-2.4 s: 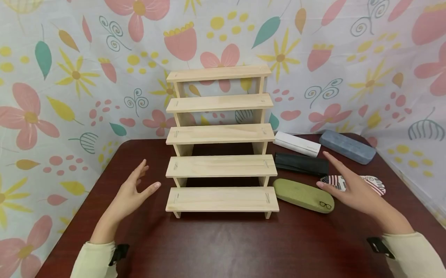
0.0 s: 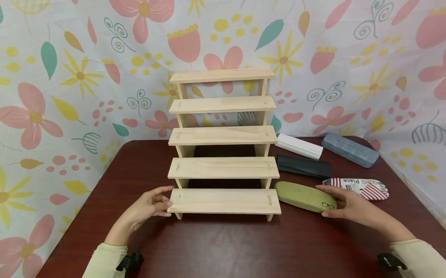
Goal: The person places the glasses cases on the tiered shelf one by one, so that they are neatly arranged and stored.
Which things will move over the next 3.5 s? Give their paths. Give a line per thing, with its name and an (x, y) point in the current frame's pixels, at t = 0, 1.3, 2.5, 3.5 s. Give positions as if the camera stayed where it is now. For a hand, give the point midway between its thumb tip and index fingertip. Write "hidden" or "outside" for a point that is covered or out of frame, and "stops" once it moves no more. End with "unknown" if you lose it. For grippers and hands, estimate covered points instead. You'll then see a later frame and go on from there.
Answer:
olive green glasses case: (306, 197) (325, 166) (299, 85) (231, 67)
right hand: (325, 199) (353, 163) (331, 83) (257, 59)

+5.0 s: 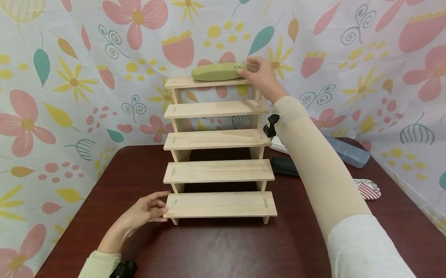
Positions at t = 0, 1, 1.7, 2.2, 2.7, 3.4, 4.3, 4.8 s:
flag and newsprint patterned glasses case: (364, 189) (364, 189) (364, 189) (364, 189) (364, 189) (364, 189) (349, 187) (350, 187)
right hand: (251, 64) (306, 84) (343, 120) (367, 144) unknown

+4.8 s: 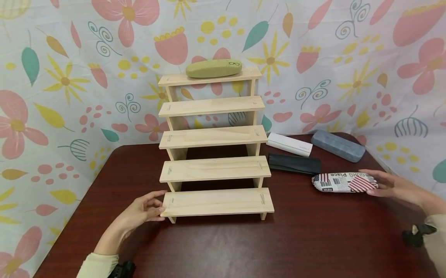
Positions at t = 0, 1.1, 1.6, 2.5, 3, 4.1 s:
flag and newsprint patterned glasses case: (345, 182) (340, 149) (319, 124) (269, 98) (227, 94) (210, 100)
right hand: (369, 179) (366, 150) (345, 128) (294, 98) (253, 92) (234, 96)

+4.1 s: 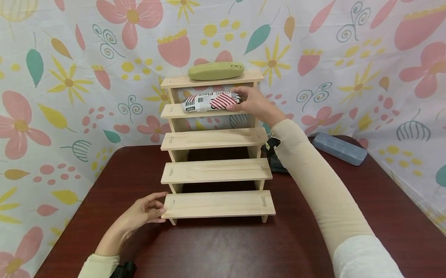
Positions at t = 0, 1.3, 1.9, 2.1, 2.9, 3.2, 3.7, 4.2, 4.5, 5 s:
black glasses case: (278, 164) (278, 164) (278, 164) (278, 164) (278, 164) (278, 164) (297, 165) stops
right hand: (236, 97) (266, 92) (311, 118) (319, 128) (329, 158) (327, 165) (322, 168) stops

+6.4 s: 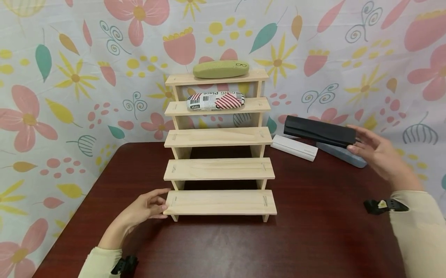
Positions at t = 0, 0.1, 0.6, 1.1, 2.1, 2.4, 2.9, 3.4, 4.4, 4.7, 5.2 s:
black glasses case: (320, 131) (321, 130) (300, 126) (271, 124) (220, 129) (218, 131) stops
right hand: (354, 138) (356, 136) (337, 130) (306, 124) (254, 126) (251, 128) (248, 130) (248, 131) (305, 120) (318, 129) (323, 144)

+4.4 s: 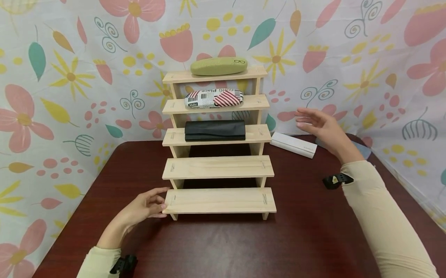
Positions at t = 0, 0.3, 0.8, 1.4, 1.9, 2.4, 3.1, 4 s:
white glasses case: (293, 145) (293, 145) (293, 145) (294, 145) (294, 144) (294, 140) (303, 139) (308, 143)
right hand: (304, 117) (317, 126) (322, 141) (318, 148) (318, 148) (319, 139) (331, 139) (339, 143)

